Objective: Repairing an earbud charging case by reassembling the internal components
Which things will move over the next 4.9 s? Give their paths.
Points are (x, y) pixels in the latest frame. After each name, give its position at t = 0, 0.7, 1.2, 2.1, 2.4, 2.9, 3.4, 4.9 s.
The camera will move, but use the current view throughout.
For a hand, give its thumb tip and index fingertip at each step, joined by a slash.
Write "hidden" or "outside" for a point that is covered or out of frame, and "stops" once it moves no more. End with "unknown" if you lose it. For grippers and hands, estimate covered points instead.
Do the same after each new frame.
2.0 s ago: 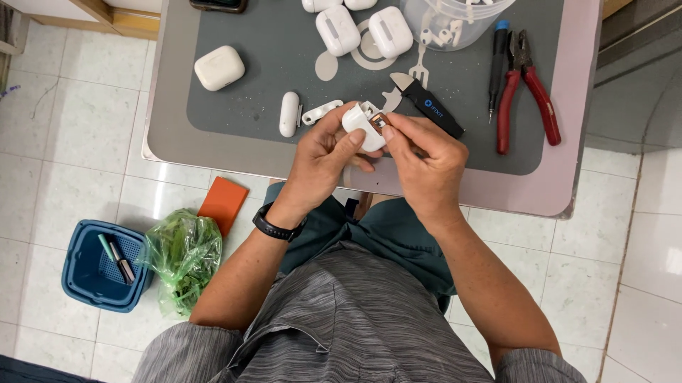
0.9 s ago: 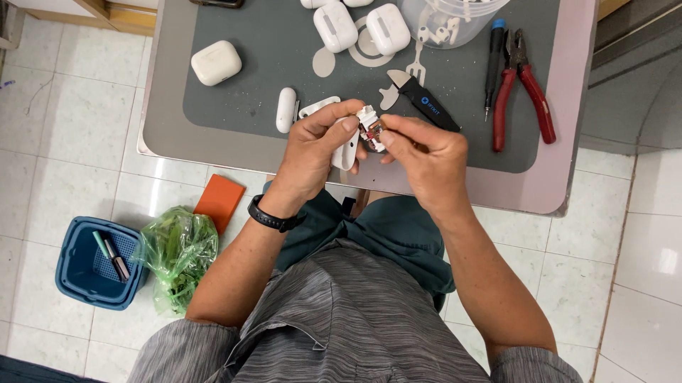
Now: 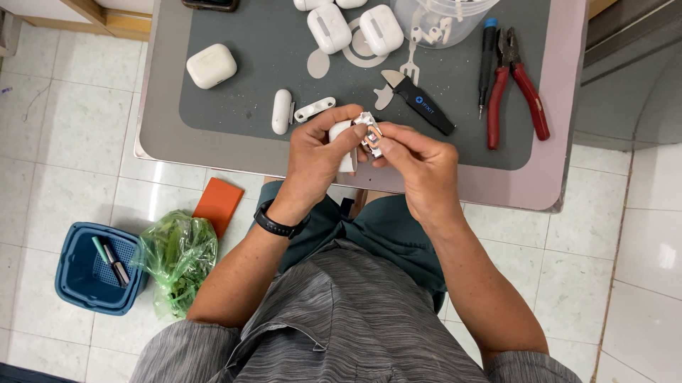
white earbud case outer shell: (342, 145) (349, 142) (353, 147) (354, 151) (358, 152) (362, 152) (365, 153) (372, 159)
inner charging assembly with copper coil: (370, 135) (378, 135) (382, 137) (395, 138) (398, 141) (398, 143) (399, 154) (411, 147)
left hand: (363, 128)/(360, 109) (373, 137)/(369, 110) (374, 136)/(370, 110) (384, 159)/(375, 121) (392, 158)/(394, 125) (392, 155)/(395, 135) (395, 163)/(411, 144) (399, 162)/(416, 147)
right hand: (378, 141)/(380, 126) (384, 152)/(393, 121) (390, 146)/(390, 124) (408, 146)/(411, 119) (401, 155)/(406, 130) (405, 152)/(403, 133) (410, 160)/(402, 140) (420, 152)/(409, 137)

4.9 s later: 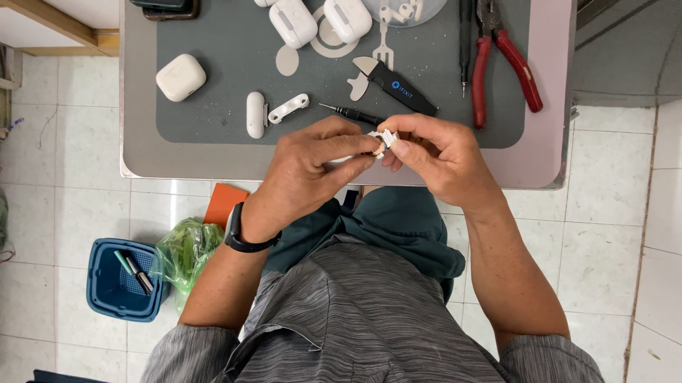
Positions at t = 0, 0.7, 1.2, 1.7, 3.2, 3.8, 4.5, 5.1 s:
inner charging assembly with copper coil: (382, 141) (379, 143) (377, 141) (380, 143) (384, 155) (390, 154) (374, 150) (374, 147)
left hand: (371, 159)/(384, 142) (368, 156)/(368, 130) (373, 146)/(371, 132) (369, 149)/(372, 130) (369, 161)/(381, 149) (374, 162)/(388, 150) (365, 154)/(363, 120) (363, 141)/(364, 129)
right hand: (393, 145)/(381, 130) (389, 146)/(385, 134) (386, 150)/(384, 132) (388, 150)/(385, 132) (385, 171)/(382, 141) (392, 168)/(387, 140) (387, 159)/(381, 140) (387, 153)/(380, 136)

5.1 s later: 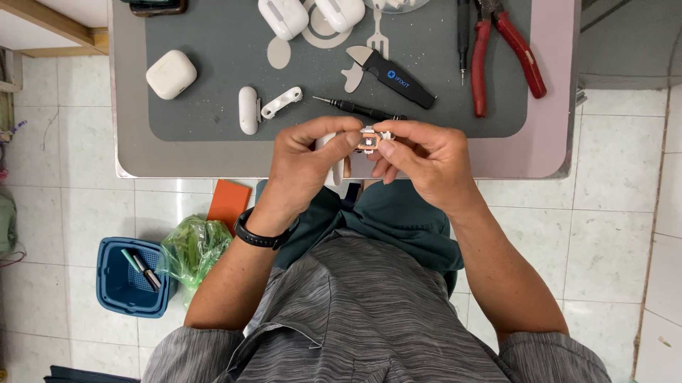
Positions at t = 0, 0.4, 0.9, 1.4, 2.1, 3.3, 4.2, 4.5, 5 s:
white earbud case outer shell: (331, 151) (333, 149) (326, 142) (297, 132) (311, 144) stops
inner charging assembly with copper coil: (369, 140) (368, 136) (366, 132) (333, 114) (350, 143) (344, 136) (336, 142) (335, 143) (329, 142)
left hand: (357, 135)/(358, 122) (358, 128)/(359, 124) (357, 129)/(349, 112) (319, 108)/(311, 97) (343, 143)/(331, 111) (276, 106)/(306, 83) (284, 106)/(303, 69) (287, 106)/(310, 73) (301, 100)/(331, 122)
right hand: (382, 146)/(375, 129) (380, 140)/(375, 121) (375, 135)/(370, 113) (439, 123)/(454, 100) (358, 146)/(352, 128) (348, 141)/(352, 128) (339, 154)/(344, 138) (336, 154)/(341, 139) (332, 150)/(337, 137)

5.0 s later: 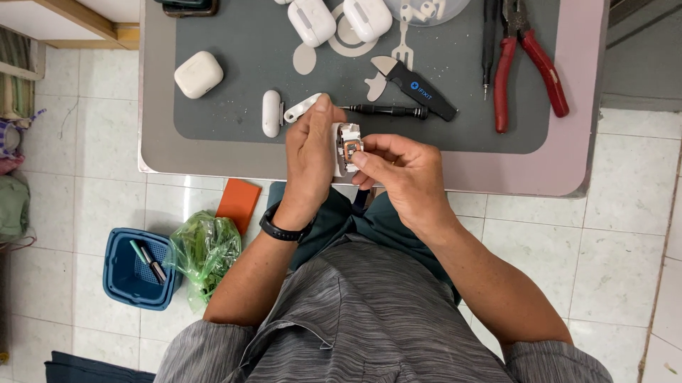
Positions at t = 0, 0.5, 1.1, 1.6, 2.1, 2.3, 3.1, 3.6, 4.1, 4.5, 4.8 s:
white earbud case outer shell: (338, 150) (357, 141) (363, 140) (362, 141) (365, 147) (364, 143) (357, 136) (362, 137) (356, 133) (367, 141) (371, 143)
inner charging assembly with copper coil: (351, 148) (368, 141) (378, 138) (378, 138) (381, 147) (380, 145) (462, 150) (394, 147) (386, 145) stops
left hand: (328, 106)/(355, 128) (339, 111)/(360, 109) (347, 122)/(358, 106) (342, 128)/(360, 105) (347, 134)/(364, 108) (344, 129)/(361, 106) (332, 106)/(362, 95) (339, 114)/(362, 92) (331, 112)/(354, 93) (346, 124)/(363, 100) (351, 129)/(367, 105)
right hand: (353, 155)/(358, 143) (365, 150)/(371, 138) (375, 143)/(377, 133) (377, 145)/(380, 135) (377, 157)/(381, 141) (378, 154)/(380, 137) (467, 165)/(433, 142) (406, 158)/(390, 142) (392, 155)/(394, 136) (386, 155)/(393, 137) (383, 151)/(389, 134)

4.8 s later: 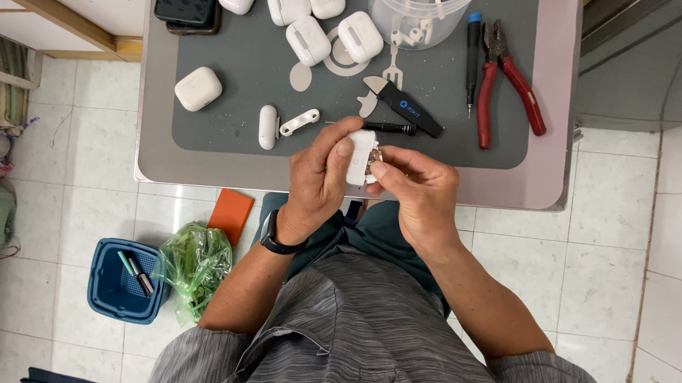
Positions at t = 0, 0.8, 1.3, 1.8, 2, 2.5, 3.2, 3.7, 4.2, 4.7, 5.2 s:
white earbud case outer shell: (361, 156) (361, 151) (358, 144) (356, 142) (348, 141) (351, 148) (365, 149) (370, 150) stops
inner charging assembly with copper coil: (374, 163) (374, 151) (369, 144) (362, 145) (351, 143) (345, 148) (368, 151) (373, 159) stops
left hand: (342, 143)/(358, 121) (344, 143)/(358, 119) (339, 133)/(352, 113) (331, 124)/(357, 107) (345, 131)/(359, 107) (339, 124)/(368, 110) (376, 165)/(375, 113) (379, 175)/(373, 116) (368, 168)/(373, 129) (356, 157)/(367, 133) (363, 163)/(366, 136)
right hand: (372, 164)/(378, 149) (375, 159)/(375, 146) (371, 152)/(369, 140) (351, 158)/(369, 143) (341, 167)/(361, 126) (374, 157)/(384, 133) (374, 156)/(386, 120) (380, 167)/(393, 125) (374, 164)/(385, 125) (367, 163)/(376, 130) (375, 159)/(380, 131)

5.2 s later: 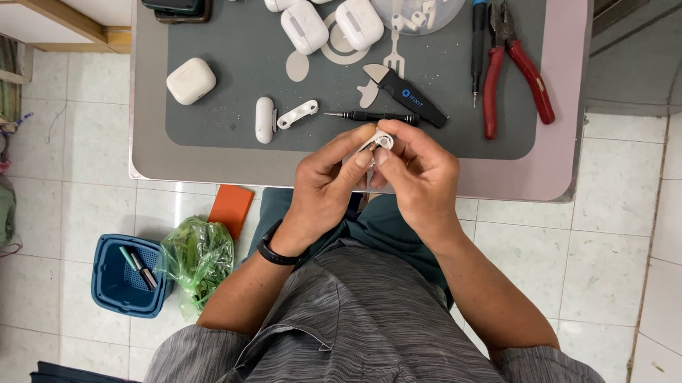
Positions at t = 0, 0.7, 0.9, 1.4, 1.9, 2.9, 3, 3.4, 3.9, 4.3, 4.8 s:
white earbud case outer shell: (375, 145) (360, 133) (362, 134) (360, 133) (355, 120) (361, 133) (361, 134) (356, 134) (361, 135) (362, 133) (349, 123)
inner charging assembly with copper coil: (376, 147) (371, 143) (374, 144) (368, 146) (364, 129) (370, 143) (368, 143) (361, 140) (365, 141) (365, 139) (368, 126)
left hand: (365, 155)/(368, 127) (353, 143)/(355, 111) (358, 146)/(352, 109) (358, 138)/(350, 109) (346, 118)/(337, 88) (363, 127)/(359, 100) (364, 125)/(361, 98) (353, 106)/(354, 95) (357, 106)/(363, 103) (359, 106)/(364, 99) (343, 92)/(346, 90)
right hand: (378, 151)/(383, 122) (385, 137)/(387, 125) (387, 135)/(386, 129) (379, 136)/(378, 138) (358, 148)/(376, 116) (381, 130)/(378, 130) (381, 133)/(378, 132) (382, 138)/(379, 140) (370, 140)/(367, 140) (373, 143)/(369, 142) (377, 130)/(375, 129)

